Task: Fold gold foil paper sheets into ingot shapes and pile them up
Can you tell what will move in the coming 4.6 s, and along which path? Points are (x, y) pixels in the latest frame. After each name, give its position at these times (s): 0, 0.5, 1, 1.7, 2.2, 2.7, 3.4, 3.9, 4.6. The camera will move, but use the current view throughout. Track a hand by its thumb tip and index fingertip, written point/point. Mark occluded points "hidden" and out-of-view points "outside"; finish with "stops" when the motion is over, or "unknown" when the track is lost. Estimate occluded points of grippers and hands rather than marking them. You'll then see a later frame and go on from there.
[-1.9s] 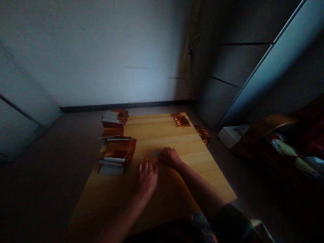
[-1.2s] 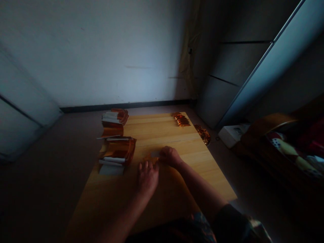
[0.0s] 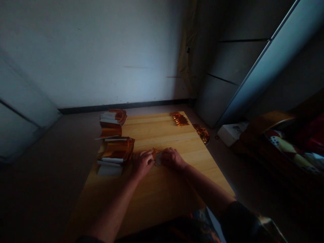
left hand: (153, 161)/(153, 162) (154, 161)/(154, 160) (154, 162)/(153, 163) (155, 162)/(153, 162) (156, 163)/(154, 162) (156, 162)/(153, 163) (155, 163)/(153, 163) (156, 162)/(153, 162) (153, 161)/(158, 156)
right hand: (162, 162)/(161, 160) (161, 161)/(157, 162) (160, 163)/(158, 163) (159, 160)/(158, 160) (158, 159)/(159, 158) (163, 157)/(162, 156) (164, 153)/(163, 154) (165, 154)/(162, 154) (164, 161)/(162, 162)

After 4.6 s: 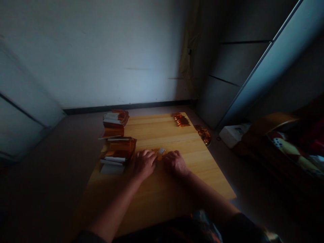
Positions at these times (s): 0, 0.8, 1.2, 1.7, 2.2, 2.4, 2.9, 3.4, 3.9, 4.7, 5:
left hand: (154, 161)/(159, 157) (157, 157)/(159, 154) (158, 157)/(158, 159) (154, 154)/(158, 153) (154, 152)/(156, 150) (154, 152)/(156, 150) (154, 151)/(156, 150) (155, 150)/(156, 150) (154, 150)/(155, 150) (157, 152)/(157, 153) (156, 153)/(158, 153)
right hand: (165, 162)/(163, 162) (162, 159)/(163, 157) (164, 157)/(163, 157) (167, 152)/(165, 153) (167, 149)/(167, 151) (167, 149)/(167, 151) (165, 149)/(167, 149) (167, 148)/(166, 149) (166, 148)/(166, 149) (161, 151)/(164, 151) (160, 152)/(164, 151)

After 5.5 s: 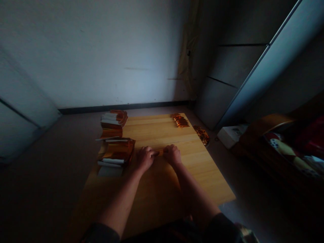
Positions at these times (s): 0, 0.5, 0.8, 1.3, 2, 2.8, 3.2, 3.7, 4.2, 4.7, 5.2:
folded gold foil paper ingot: (159, 153) (161, 153) (162, 153) (154, 153) (152, 154) (154, 155) (156, 152) (160, 153) stops
left hand: (156, 154)/(158, 154) (151, 155)/(158, 153) (151, 155)/(158, 153) (150, 156)/(154, 156) (147, 162)/(152, 160) (148, 162)/(152, 162) (154, 160)/(160, 157) (156, 158)/(158, 160) (158, 155)/(160, 153) stops
right hand: (166, 153)/(165, 152) (169, 152)/(166, 152) (172, 148)/(168, 147) (159, 152)/(155, 151) (153, 156)/(156, 151) (159, 151)/(156, 149) (158, 151)/(156, 150) (165, 151)/(163, 151) (165, 150)/(164, 152) (168, 154)/(167, 157) (165, 155)/(164, 154)

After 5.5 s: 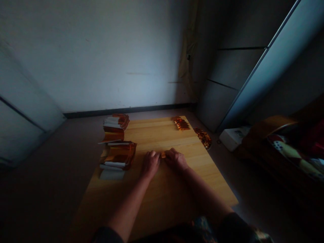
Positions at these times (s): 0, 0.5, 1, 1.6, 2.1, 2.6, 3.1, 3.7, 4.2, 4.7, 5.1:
folded gold foil paper ingot: (163, 155) (161, 155) (160, 156) (160, 157) (159, 157) (160, 157) (158, 157) (158, 157) (158, 155) (158, 156) (166, 149)
left hand: (159, 157)/(161, 155) (157, 156)/(159, 157) (155, 156)/(157, 153) (155, 158)/(158, 154) (153, 158)/(158, 154) (155, 155)/(157, 155) (153, 155)/(156, 153) (153, 155)/(157, 152) (152, 156)/(155, 152) (151, 156)/(154, 151) (155, 157)/(154, 151)
right hand: (166, 159)/(165, 154) (165, 156)/(165, 155) (164, 155)/(164, 157) (163, 156)/(164, 158) (164, 155)/(164, 157) (164, 154)/(164, 158) (164, 155)/(163, 158) (164, 155)/(164, 157) (165, 154)/(164, 154) (165, 155)/(166, 155) (175, 147)/(174, 149)

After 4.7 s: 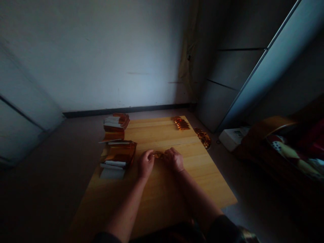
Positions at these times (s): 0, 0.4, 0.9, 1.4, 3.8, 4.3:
folded gold foil paper ingot: (158, 155) (166, 149) (185, 132) (188, 130) (184, 129) (184, 129)
left hand: (151, 155)/(154, 151) (155, 156)/(154, 151) (154, 157)/(156, 156) (154, 158)/(156, 157) (146, 162)/(147, 161) (128, 163)/(123, 160)
right hand: (165, 155)/(166, 154) (175, 147)/(174, 149) (191, 132)/(191, 133) (192, 130)/(191, 131) (136, 146)/(138, 142) (170, 149)/(170, 145)

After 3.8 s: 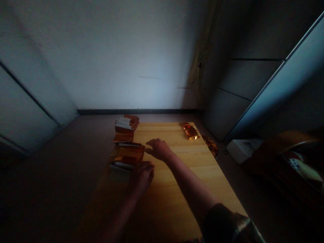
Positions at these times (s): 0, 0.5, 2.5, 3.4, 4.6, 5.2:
white-backed gold foil sheet: hidden (128, 161) (142, 147) (166, 163) (166, 167) (168, 162)
left hand: (153, 167)/(154, 166) (134, 166)/(129, 162) (140, 148)/(139, 147) (158, 165)/(157, 163) (162, 175)/(165, 176) (163, 161)/(163, 158)
right hand: (144, 149)/(147, 145) (177, 155)/(177, 151) unknown

